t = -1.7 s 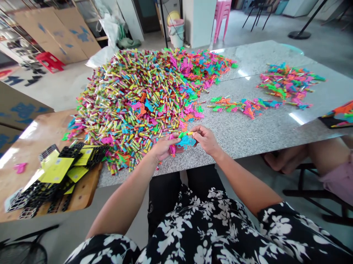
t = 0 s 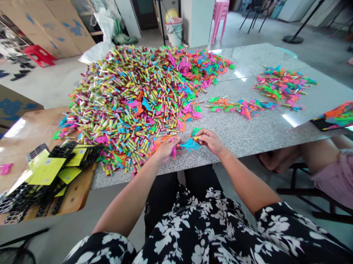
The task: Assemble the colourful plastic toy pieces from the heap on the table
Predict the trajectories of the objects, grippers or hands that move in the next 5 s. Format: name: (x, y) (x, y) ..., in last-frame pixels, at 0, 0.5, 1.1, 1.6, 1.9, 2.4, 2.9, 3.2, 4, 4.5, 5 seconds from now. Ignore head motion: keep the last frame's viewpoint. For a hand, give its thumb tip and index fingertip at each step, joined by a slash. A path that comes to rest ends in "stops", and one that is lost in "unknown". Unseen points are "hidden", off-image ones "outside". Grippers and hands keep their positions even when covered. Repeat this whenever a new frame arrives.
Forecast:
blue toy gun: (190, 144) (294, 111) stops
pink toy gun: (174, 150) (170, 149) (168, 139) (157, 141) (161, 137) (170, 142) (174, 142) (174, 142) (178, 143) hidden hidden
yellow candy tube: hidden hidden hidden hidden hidden (175, 130) (177, 132) (174, 137) (184, 139) hidden hidden
green toy gun: hidden (198, 131) (181, 136) (160, 152) (160, 152) (160, 152) (160, 152) (160, 152) (160, 152) (167, 151) (161, 146)
left hand: (183, 137)/(181, 140) (173, 145)/(173, 138) (176, 139)/(175, 139) (167, 141)/(163, 138) (167, 141)/(162, 142) (174, 145)/(174, 145) (175, 145)/(174, 146) (174, 146)/(175, 146) (181, 150)/(179, 146) (172, 150)/(169, 151) (170, 144)/(167, 144)
right hand: (198, 139)/(197, 138) (207, 123)/(209, 121) (183, 141)/(186, 141) (177, 132)/(174, 134) (178, 137)/(180, 138) (174, 135)/(176, 132) (175, 136)/(177, 135) (174, 142)/(171, 137) (182, 144)/(178, 143) (206, 116)/(204, 114) (175, 133)/(176, 133)

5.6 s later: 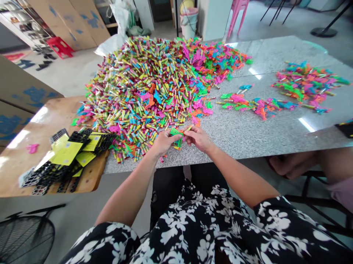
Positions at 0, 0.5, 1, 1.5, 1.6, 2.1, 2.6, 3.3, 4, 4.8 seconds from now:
green toy gun: (176, 133) (177, 137) (195, 139) (276, 129) (296, 126) stops
yellow candy tube: (189, 129) (188, 132) (205, 134) hidden hidden hidden hidden hidden hidden hidden
pink toy gun: hidden hidden hidden (198, 103) (197, 104) (164, 124) (155, 132) (158, 129) (159, 129) hidden
orange toy gun: hidden hidden hidden hidden hidden (165, 119) (156, 126) (157, 124) (159, 124) (160, 128)
left hand: (184, 137)/(180, 135) (186, 142)/(182, 143) (202, 144)/(199, 142) (195, 122)/(204, 113) (196, 119)/(203, 114) (174, 121)/(174, 123) (168, 127)/(165, 128) (169, 125)/(167, 126) (172, 125)/(170, 125) (166, 126)/(170, 134)
right hand: (184, 132)/(185, 132) (184, 138)/(186, 138) (202, 138)/(202, 139) (235, 117)/(234, 117) (226, 119)/(225, 120) (192, 129)/(189, 128) (179, 127)/(180, 124) (175, 128)/(177, 129) (178, 128)/(179, 128) (215, 113)/(210, 113)

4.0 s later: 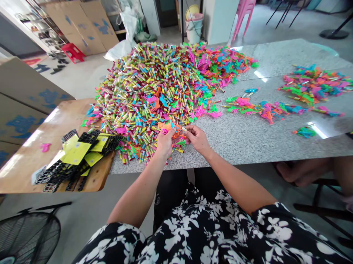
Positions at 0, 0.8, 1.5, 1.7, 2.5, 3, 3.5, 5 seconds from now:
orange toy gun: (165, 126) (165, 131) (164, 131) (167, 129) (174, 129) (196, 121) hidden hidden
blue candy tube: hidden hidden hidden (179, 127) (184, 127) (205, 120) hidden hidden
yellow candy tube: hidden hidden hidden hidden hidden hidden (189, 127) (194, 133)
left hand: (178, 127)/(175, 128) (171, 129)/(174, 136) (171, 132)/(169, 134) (173, 131)/(172, 133) (179, 132)/(179, 139) (189, 136)/(187, 133) (181, 139)/(182, 139) (187, 129)/(183, 129)
right hand: (183, 131)/(184, 130) (220, 117)/(215, 116) (177, 130)/(178, 128) (180, 129)/(182, 128) (184, 130)/(183, 131) (206, 118)/(206, 120) (187, 129)/(185, 128) (195, 135)/(195, 135)

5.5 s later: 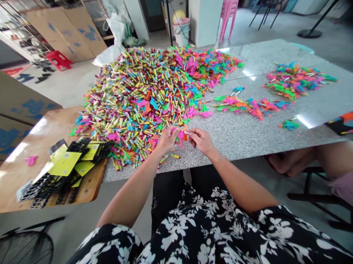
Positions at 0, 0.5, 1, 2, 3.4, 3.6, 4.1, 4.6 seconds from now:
pink toy gun: (181, 136) (182, 141) (183, 142) (195, 133) hidden hidden hidden hidden
yellow candy tube: (188, 133) (191, 137) (191, 138) (203, 131) hidden hidden hidden hidden
orange toy gun: (185, 137) (186, 145) (186, 145) (187, 154) (167, 138) (167, 139) (171, 137) (174, 136)
left hand: (181, 129)/(179, 133) (186, 135)/(180, 140) (188, 135)/(181, 140) (188, 152)/(188, 148) (170, 135)/(167, 136) (171, 135)/(168, 135) (174, 134)/(172, 133) (176, 132)/(174, 132)
right hand: (189, 133)/(187, 134) (192, 136)/(191, 137) (193, 136)/(192, 138) (205, 127)/(207, 129) (184, 139)/(188, 135) (184, 138)/(186, 139) (177, 137)/(177, 139) (178, 139)/(180, 141)

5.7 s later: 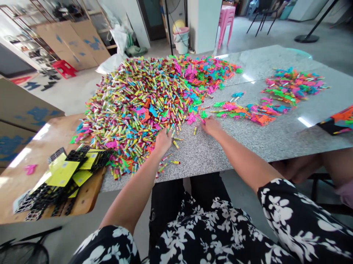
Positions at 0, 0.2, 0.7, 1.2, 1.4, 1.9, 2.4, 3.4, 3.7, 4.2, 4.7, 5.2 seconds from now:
pink toy gun: (202, 121) (190, 129) (179, 138) (175, 143) (175, 144) (176, 144) (204, 125) hidden hidden hidden hidden hidden
yellow candy tube: hidden hidden hidden (184, 138) (184, 140) (184, 142) (211, 128) hidden hidden hidden hidden hidden
green toy gun: hidden hidden hidden hidden hidden hidden (175, 153) (168, 148) (168, 146) (167, 146) (173, 150) (217, 125)
yellow candy tube: hidden hidden hidden hidden hidden hidden hidden (177, 139) (176, 141) (177, 143) (177, 144) (225, 124)
left hand: (172, 133)/(170, 133) (173, 137)/(169, 136) (179, 138)/(176, 140) (176, 139)/(173, 142) (176, 139)/(174, 142) (179, 141)/(174, 144) (177, 143)/(177, 143) (176, 150)/(170, 146) (174, 150)/(168, 141) (177, 150)/(171, 153) (178, 155)/(174, 157) (195, 133)/(194, 127)
right hand: (201, 125)/(203, 123) (193, 133)/(193, 136) (186, 143)/(188, 144) (182, 139)/(185, 141) (181, 141)/(183, 142) (183, 145)/(185, 146) (211, 128)/(211, 131) (178, 139)/(178, 138) (177, 140)/(176, 139) (178, 142)/(178, 142) (176, 144)/(178, 146) (226, 122)/(227, 125)

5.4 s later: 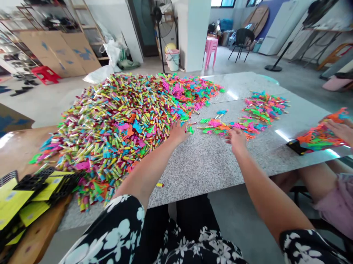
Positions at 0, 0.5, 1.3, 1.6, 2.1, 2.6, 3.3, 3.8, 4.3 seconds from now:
bunch of colourful toy guns: (186, 128) (184, 145) (168, 174) stops
green toy gun: hidden hidden (180, 149) (178, 148) (167, 142) (176, 164) (174, 166) (199, 153) hidden
pink candy tube: hidden hidden (192, 125) (187, 140) (194, 154) (181, 161) (182, 168) (211, 156) hidden
left hand: (191, 135)/(188, 125) (186, 157)/(186, 147) (182, 155)/(174, 151) (179, 155)/(175, 151) (170, 146)/(168, 149) (178, 170)/(173, 174) (178, 176)/(172, 180) (179, 159)/(175, 160) (175, 157)/(172, 150)
right hand: (230, 130)/(231, 128) (193, 135)/(190, 130) (192, 133)/(190, 130) (190, 144)/(190, 143) (197, 157)/(196, 154) (182, 162)/(181, 160) (181, 172)/(178, 169) (208, 152)/(205, 150) (187, 156)/(187, 156)

